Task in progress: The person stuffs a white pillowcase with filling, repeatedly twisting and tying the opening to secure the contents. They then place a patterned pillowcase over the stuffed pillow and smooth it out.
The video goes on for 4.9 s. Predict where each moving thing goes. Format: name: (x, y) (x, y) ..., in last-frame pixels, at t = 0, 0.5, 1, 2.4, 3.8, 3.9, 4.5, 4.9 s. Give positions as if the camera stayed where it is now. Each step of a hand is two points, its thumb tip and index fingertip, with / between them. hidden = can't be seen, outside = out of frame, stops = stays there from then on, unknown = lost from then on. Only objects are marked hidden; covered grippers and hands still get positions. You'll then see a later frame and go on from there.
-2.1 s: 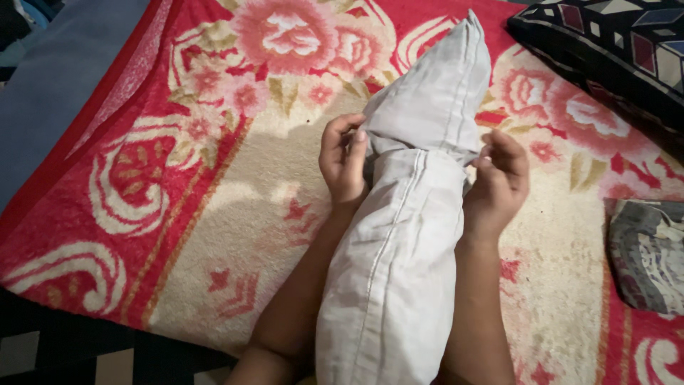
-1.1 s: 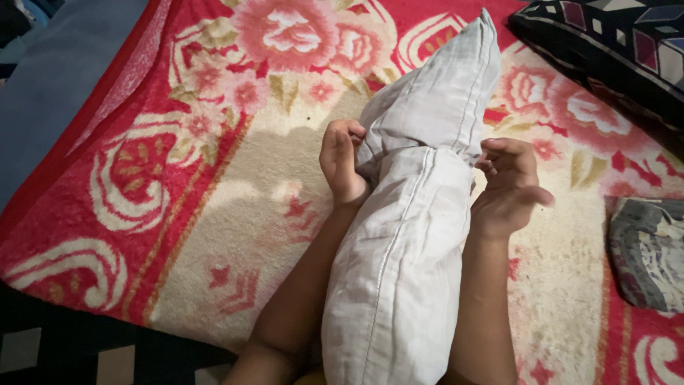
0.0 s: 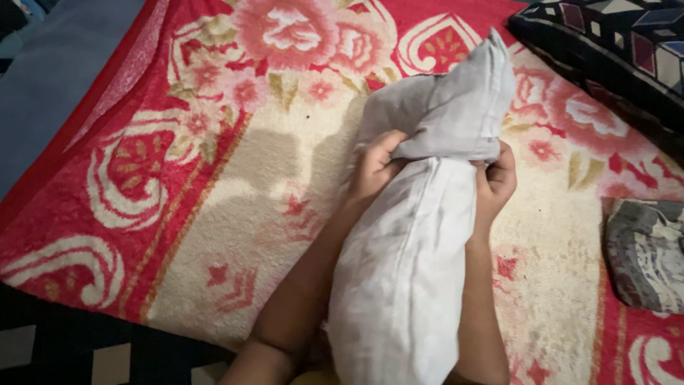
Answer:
white pillow: (417, 214) (405, 219) (408, 219) (395, 216) (539, 59) (439, 59) (466, 127) (455, 123)
left hand: (406, 159)/(410, 135) (408, 168)/(416, 133) (399, 147)/(398, 129) (359, 139)/(361, 120) outside outside (388, 180)/(391, 159) (379, 207)/(381, 162)
right hand: (475, 152)/(479, 148) (438, 160)/(449, 133) (486, 147)/(497, 142) (481, 169)/(494, 140) (599, 101)/(628, 68) (591, 144)/(599, 123) (483, 181)/(483, 182) (430, 208)/(426, 181)

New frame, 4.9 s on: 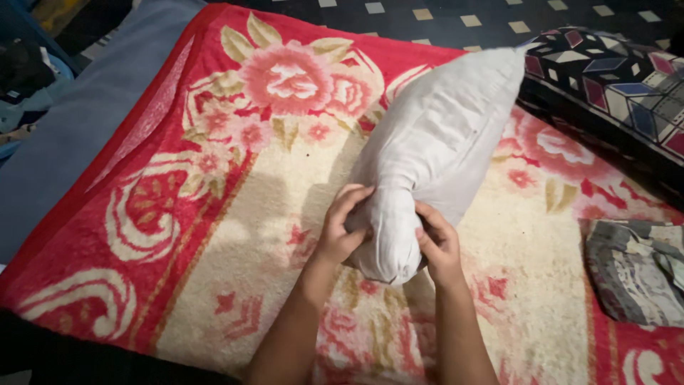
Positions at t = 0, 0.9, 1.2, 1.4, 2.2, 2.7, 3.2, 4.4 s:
white pillow: (433, 155) (434, 156) (435, 148) (436, 151) (430, 180) (395, 185) (389, 184) (397, 190)
left hand: (372, 230)/(372, 190) (362, 209)/(358, 202) (373, 225)/(376, 199) (378, 228)/(379, 207) (402, 277)/(408, 268) (368, 219)/(365, 211) (372, 230)/(375, 212) (365, 240)/(373, 216)
right hand: (417, 230)/(412, 206) (452, 223)/(453, 220) (406, 238)/(405, 216) (404, 238)/(403, 224) (463, 224)/(466, 212) (428, 226)/(429, 207) (406, 237)/(405, 218) (418, 240)/(423, 232)

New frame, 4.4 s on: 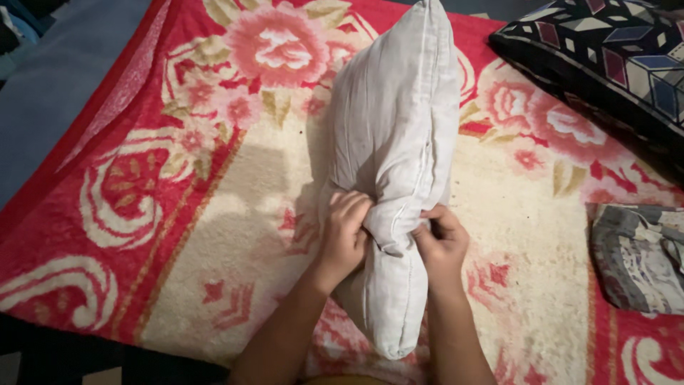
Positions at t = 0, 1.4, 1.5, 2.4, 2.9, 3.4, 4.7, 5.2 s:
white pillow: (395, 171) (386, 182) (391, 182) (387, 183) (390, 183) (401, 179) stops
left hand: (361, 225)/(369, 200) (375, 210)/(363, 169) (383, 219)/(374, 179) (378, 220)/(370, 201) (376, 232)/(387, 218) (392, 223)/(382, 211) (399, 236)/(400, 220) (399, 245)/(402, 235)
right hand: (416, 224)/(422, 216) (412, 224)/(422, 184) (412, 224)/(414, 197) (437, 224)/(440, 201) (409, 229)/(409, 223) (431, 224)/(444, 209) (419, 239)/(418, 229) (433, 221)/(439, 221)

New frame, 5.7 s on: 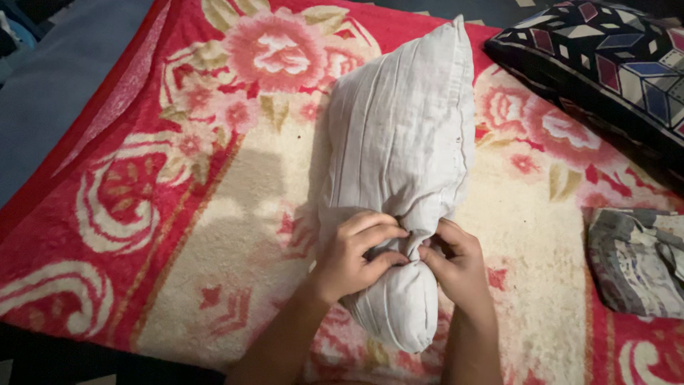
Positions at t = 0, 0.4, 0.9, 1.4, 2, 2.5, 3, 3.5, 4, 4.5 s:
white pillow: (400, 176) (399, 174) (388, 184) (400, 187) (394, 188) (381, 191) (390, 194) (384, 198) (382, 203) (383, 208)
left hand: (407, 258)/(403, 229) (389, 252)/(394, 241) (371, 231)/(370, 202) (394, 235)/(404, 201) (385, 246)/(391, 239) (380, 228)/(376, 198) (392, 219)/(391, 206) (388, 248)/(391, 244) (397, 237)/(387, 189) (391, 244)/(394, 238)
right hand: (418, 249)/(420, 237) (417, 234)/(421, 234) (408, 290)/(408, 286) (428, 217)/(444, 201) (414, 224)/(419, 221) (419, 250)/(403, 239) (412, 228)/(417, 202) (414, 228)/(414, 217) (412, 225)/(428, 194) (418, 222)/(419, 215)

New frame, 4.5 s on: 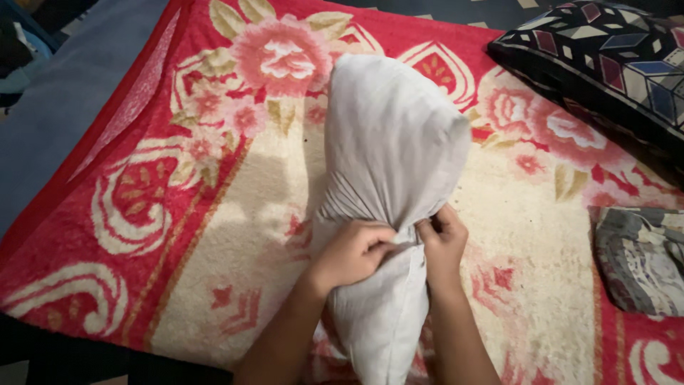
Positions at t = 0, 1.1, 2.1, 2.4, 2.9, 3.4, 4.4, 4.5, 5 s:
white pillow: (385, 209) (405, 197) (407, 219) (412, 224) (397, 221) (413, 206) (404, 165) stops
left hand: (393, 244)/(396, 238) (328, 187)/(343, 188) (336, 175)/(316, 145) (315, 166)/(300, 153) (334, 181)/(317, 172) (331, 177)/(337, 164) (368, 221)/(369, 189) (366, 216)/(372, 192) (384, 248)/(390, 226)
right hand: (420, 222)/(421, 215) (426, 206)/(421, 186) (459, 198)/(458, 186) (604, 240)/(610, 219) (399, 257)/(407, 215) (442, 270)/(453, 240) (402, 215)/(419, 186) (394, 219)/(401, 194) (407, 213)/(417, 200)

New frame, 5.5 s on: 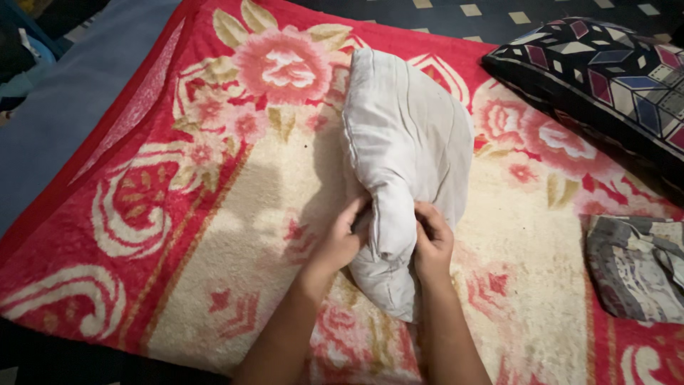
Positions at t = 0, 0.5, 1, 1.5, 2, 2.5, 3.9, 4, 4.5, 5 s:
left hand: (375, 223)/(372, 194) (376, 233)/(371, 203) (385, 236)/(391, 216) (383, 230)/(385, 216) (389, 248)/(398, 239) (368, 235)/(373, 207) (382, 240)/(383, 225) (377, 241)/(384, 229) (386, 244)/(384, 235) (386, 238)/(389, 214)
right hand: (410, 220)/(408, 207) (395, 225)/(400, 219) (435, 214)/(443, 208) (400, 233)/(399, 221) (416, 220)/(426, 216) (424, 236)/(436, 211) (400, 247)/(401, 232) (397, 248)/(399, 240) (437, 227)/(438, 219) (410, 234)/(411, 223)

